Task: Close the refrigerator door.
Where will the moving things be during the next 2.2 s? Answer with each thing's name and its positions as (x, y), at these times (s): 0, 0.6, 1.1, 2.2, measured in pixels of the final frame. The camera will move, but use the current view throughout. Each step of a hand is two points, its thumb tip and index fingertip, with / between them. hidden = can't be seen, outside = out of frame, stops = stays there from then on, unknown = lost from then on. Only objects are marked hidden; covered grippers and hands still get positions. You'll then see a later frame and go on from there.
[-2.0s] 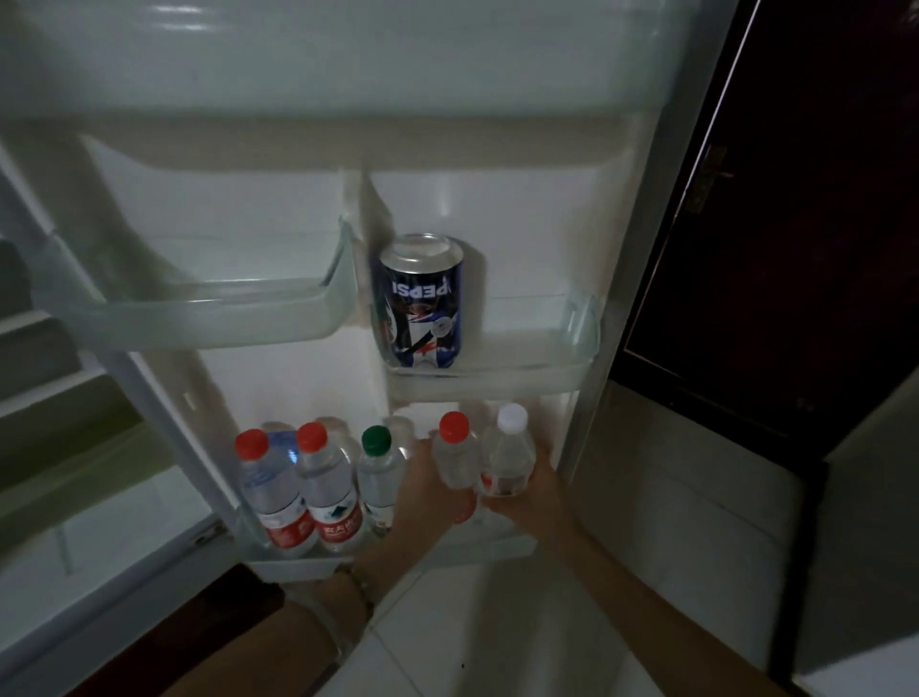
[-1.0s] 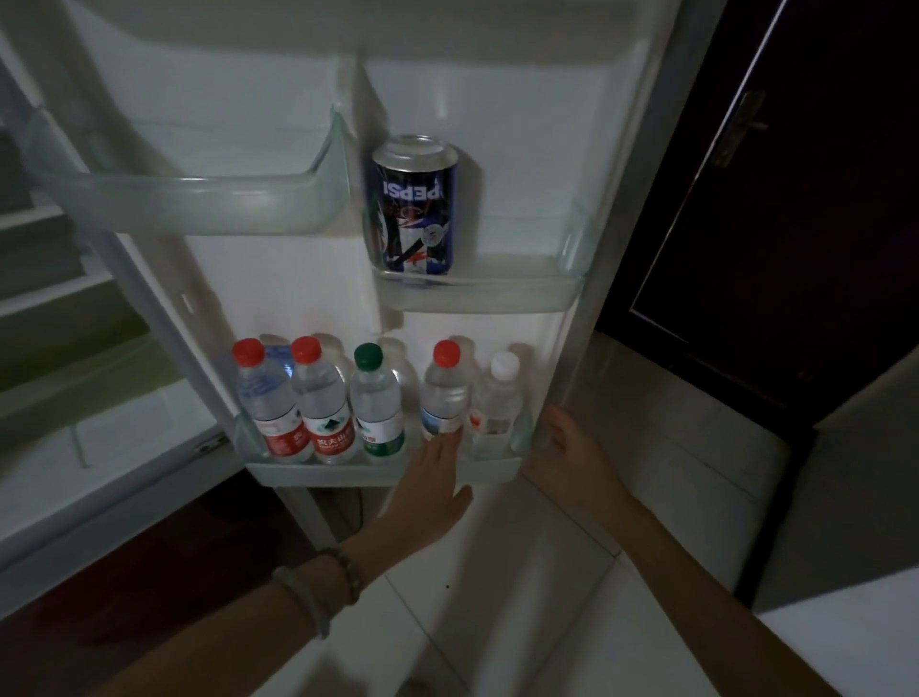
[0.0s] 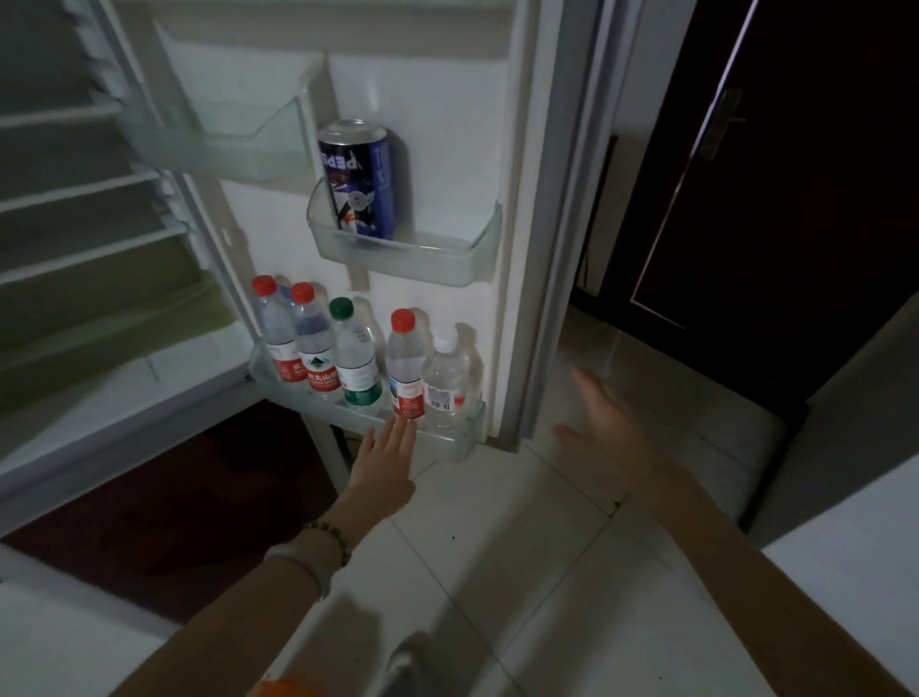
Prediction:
upper refrigerator door: (381, 194) (323, 277) (42, 366) outside
left hand: (410, 468)/(407, 413) (271, 569)/(258, 492) outside outside
right hand: (538, 415)/(570, 362) (407, 509)/(441, 415) outside/(102, 571) outside

